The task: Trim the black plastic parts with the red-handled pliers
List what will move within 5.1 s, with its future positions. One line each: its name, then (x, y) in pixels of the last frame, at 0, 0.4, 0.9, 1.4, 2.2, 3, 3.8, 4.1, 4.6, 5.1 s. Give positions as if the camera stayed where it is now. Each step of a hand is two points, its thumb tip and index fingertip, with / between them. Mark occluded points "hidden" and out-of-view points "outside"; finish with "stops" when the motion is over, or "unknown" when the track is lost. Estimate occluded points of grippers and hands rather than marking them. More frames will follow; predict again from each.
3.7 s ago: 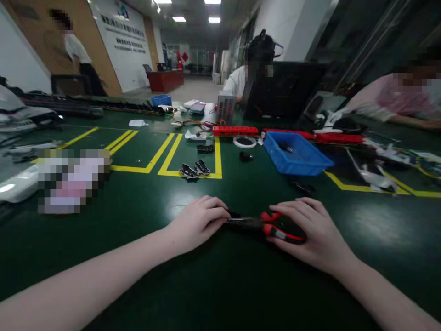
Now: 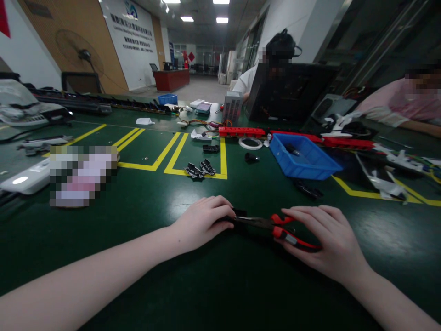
right hand: (284, 233)/(282, 213) (282, 235)/(280, 215) (278, 237)/(276, 215) (280, 236)/(277, 214) (282, 235)/(279, 213) (282, 235)/(280, 212) (280, 236)/(278, 213) (278, 237)/(277, 215) stops

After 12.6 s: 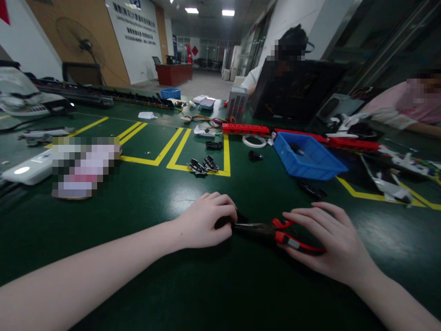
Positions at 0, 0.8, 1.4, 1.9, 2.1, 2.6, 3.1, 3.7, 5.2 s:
red-handled pliers: (277, 233) (280, 225) (275, 227) (276, 226) (276, 226) (274, 226) (277, 228) (279, 224) (279, 220)
left hand: (231, 225)/(236, 224) (233, 223)/(237, 219) (233, 224)/(237, 218) (233, 224)/(236, 218) (234, 224)/(237, 218) (234, 226)/(236, 219) (234, 227)/(242, 208) (233, 224)/(241, 209) (232, 223)/(240, 215)
right hand: (288, 235)/(285, 216) (288, 232)/(287, 209) (285, 233)/(280, 215) (285, 231)/(282, 215) (287, 232)/(283, 215) (284, 233)/(280, 215) (286, 234)/(283, 216) (285, 233)/(285, 215) (285, 230)/(283, 206)

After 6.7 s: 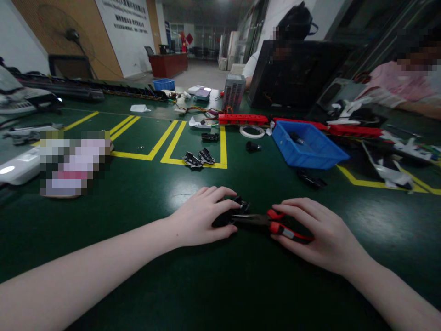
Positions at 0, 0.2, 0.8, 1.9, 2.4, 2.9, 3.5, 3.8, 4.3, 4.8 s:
black plastic part: (230, 212) (230, 212) (231, 213) (234, 220) (229, 223) (228, 219) stops
left hand: (235, 230)/(243, 207) (235, 230)/(241, 211) (233, 229)/(235, 215) (234, 232)/(253, 204) (239, 245)/(247, 208) (237, 237)/(245, 214) (235, 235)/(234, 219) (234, 235)/(232, 220) (234, 234)/(240, 211) (235, 234)/(239, 218)

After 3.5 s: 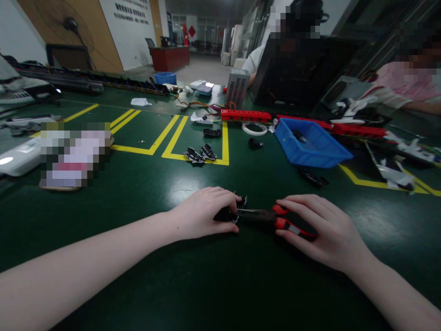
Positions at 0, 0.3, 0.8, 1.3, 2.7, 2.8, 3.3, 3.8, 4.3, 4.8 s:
left hand: (237, 231)/(236, 215) (236, 231)/(233, 216) (236, 230)/(242, 207) (236, 230)/(241, 214) (235, 229)/(234, 214) (235, 228)/(233, 214) (235, 228)/(235, 214) (235, 229)/(234, 216) (234, 229)/(234, 217) (239, 231)/(237, 218)

